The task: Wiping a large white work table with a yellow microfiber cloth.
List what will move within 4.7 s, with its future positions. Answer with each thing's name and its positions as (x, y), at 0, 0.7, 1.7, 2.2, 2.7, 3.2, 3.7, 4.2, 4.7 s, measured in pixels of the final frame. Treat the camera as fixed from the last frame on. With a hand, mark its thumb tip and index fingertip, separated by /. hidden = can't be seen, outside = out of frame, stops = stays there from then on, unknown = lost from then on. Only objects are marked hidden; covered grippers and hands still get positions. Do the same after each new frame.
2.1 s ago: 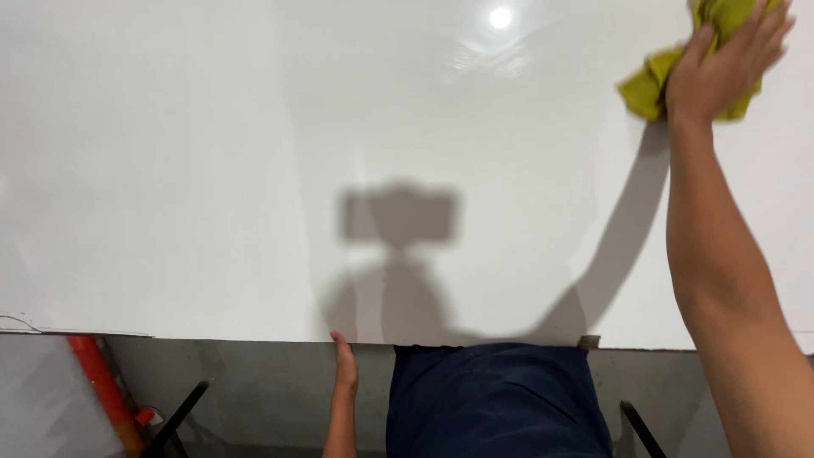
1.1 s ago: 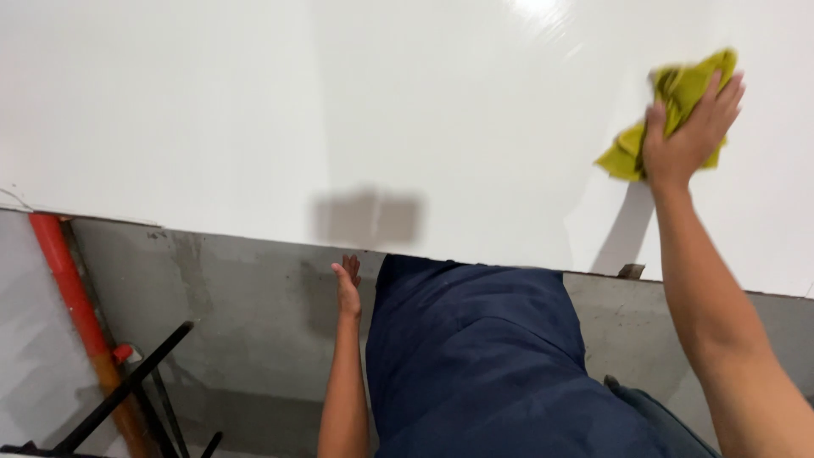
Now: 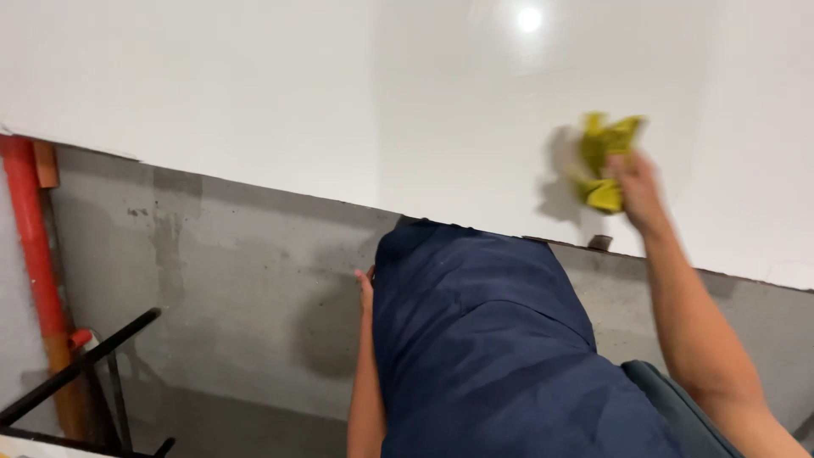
yellow microfiber cloth: (607, 159) (565, 153) (544, 44) (433, 159) (484, 122) (458, 164) (453, 133) (527, 112) (571, 167)
left hand: (353, 270)/(373, 265) (356, 266)/(375, 260) (364, 281)/(388, 272) (378, 224)/(386, 224) (504, 156)/(476, 131) (466, 181)/(447, 181) (463, 154)/(450, 144) (520, 136)/(521, 116) (473, 162)/(487, 137)
right hand: (599, 167)/(589, 162) (558, 149)/(577, 118) (540, 35)/(559, 10) (443, 134)/(422, 144) (503, 111)/(479, 105) (487, 171)/(491, 141) (476, 158)/(471, 138) (558, 128)/(553, 116) (684, 146)/(688, 133)

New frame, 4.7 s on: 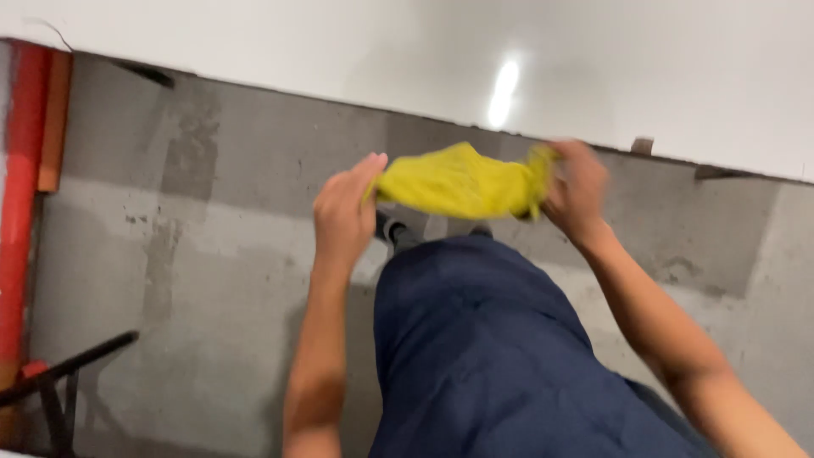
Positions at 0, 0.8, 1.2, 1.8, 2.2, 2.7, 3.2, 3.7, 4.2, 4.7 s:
yellow microfiber cloth: (460, 182) (518, 229) (550, 220) (554, 226) (497, 263) (543, 264) (545, 230) (573, 249) (564, 246) (573, 146)
left hand: (364, 182)/(371, 158) (406, 240)/(411, 215) (448, 253)/(457, 232) (430, 249)/(436, 224) (421, 254)/(423, 242) (446, 228)/(462, 209) (462, 249)/(480, 231) (474, 207)/(477, 205) (504, 143)/(540, 157) (579, 18)/outside
right hand: (565, 157)/(565, 145) (655, 236)/(655, 226) (673, 226)/(669, 213) (654, 256)/(660, 237) (594, 262)/(594, 257) (653, 252)/(675, 238) (656, 281)/(665, 275) (714, 281)/(700, 280) (777, 315)/(752, 300) (644, 113)/(635, 107)

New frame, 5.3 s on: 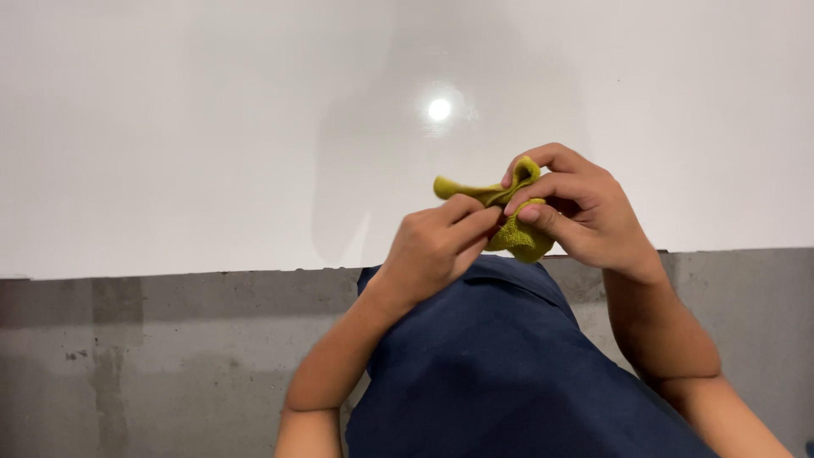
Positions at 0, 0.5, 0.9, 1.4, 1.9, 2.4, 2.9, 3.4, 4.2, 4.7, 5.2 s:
yellow microfiber cloth: (511, 214) (501, 219) (472, 206) (437, 252) (434, 244) (459, 208) (477, 100) (488, 155) (441, 235) (592, 233) (490, 260)
left hand: (494, 233)/(491, 221) (473, 254)/(469, 242) (449, 240)/(444, 226) (453, 282)/(441, 266) (452, 302)/(439, 291) (432, 249)/(418, 236) (431, 90)/(435, 55) (414, 215)/(415, 203) (330, 343)/(332, 342) (317, 344)/(319, 345) (320, 340)/(321, 341)
right hand: (515, 223)/(506, 219) (536, 195)/(533, 191) (575, 205)/(563, 203) (509, 250)/(501, 246) (466, 230)/(454, 229) (502, 177)/(497, 173) (538, 74)/(541, 61) (520, 212)/(522, 194) (414, 247)/(429, 213) (553, 220)/(580, 200) (466, 274)/(483, 242)

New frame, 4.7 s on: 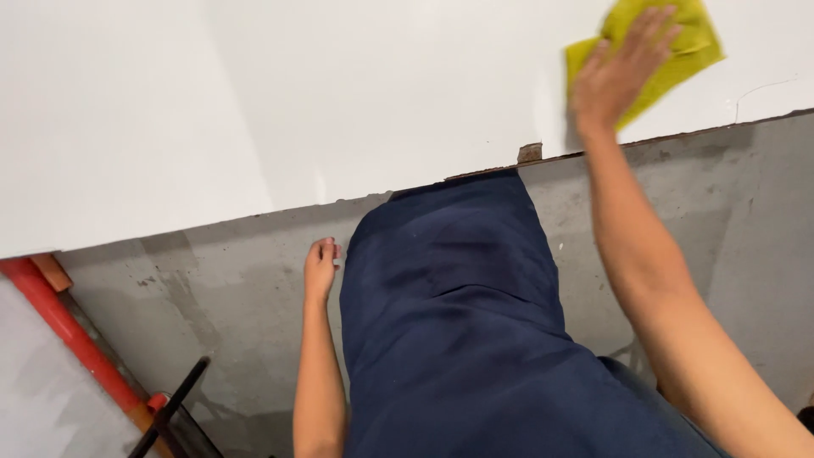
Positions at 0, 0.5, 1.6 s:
yellow microfiber cloth: (642, 61) (501, 121) (420, 108)
left hand: (330, 241)/(334, 241) (333, 237)/(336, 237) (315, 205)/(316, 217)
right hand: (589, 54)/(628, 14) (475, 144)/(492, 98) (393, 133)/(395, 88)

